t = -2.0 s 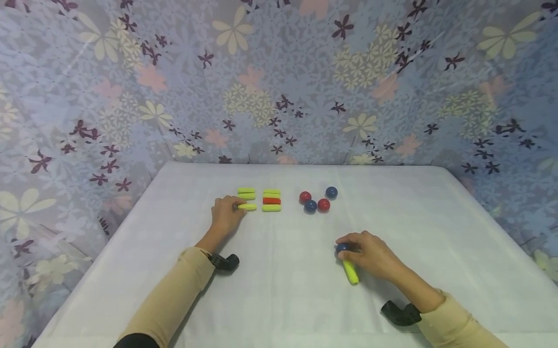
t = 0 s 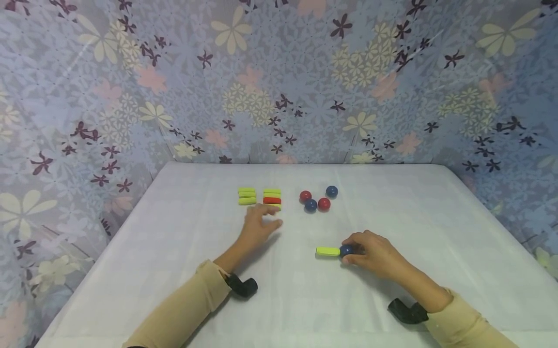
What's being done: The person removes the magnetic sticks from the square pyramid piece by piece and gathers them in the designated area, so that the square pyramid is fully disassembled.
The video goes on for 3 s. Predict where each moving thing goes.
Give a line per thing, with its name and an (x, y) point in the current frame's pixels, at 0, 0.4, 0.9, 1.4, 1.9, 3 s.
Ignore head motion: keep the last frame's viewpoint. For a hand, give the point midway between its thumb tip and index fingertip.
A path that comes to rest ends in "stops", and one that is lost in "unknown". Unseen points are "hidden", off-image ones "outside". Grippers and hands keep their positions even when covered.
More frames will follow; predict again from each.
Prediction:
yellow magnetic stick: (328, 251) (329, 251) (327, 251) (269, 226) (246, 207) (247, 208)
left hand: (287, 215) (334, 250) (332, 250) (278, 225) (254, 206) unknown

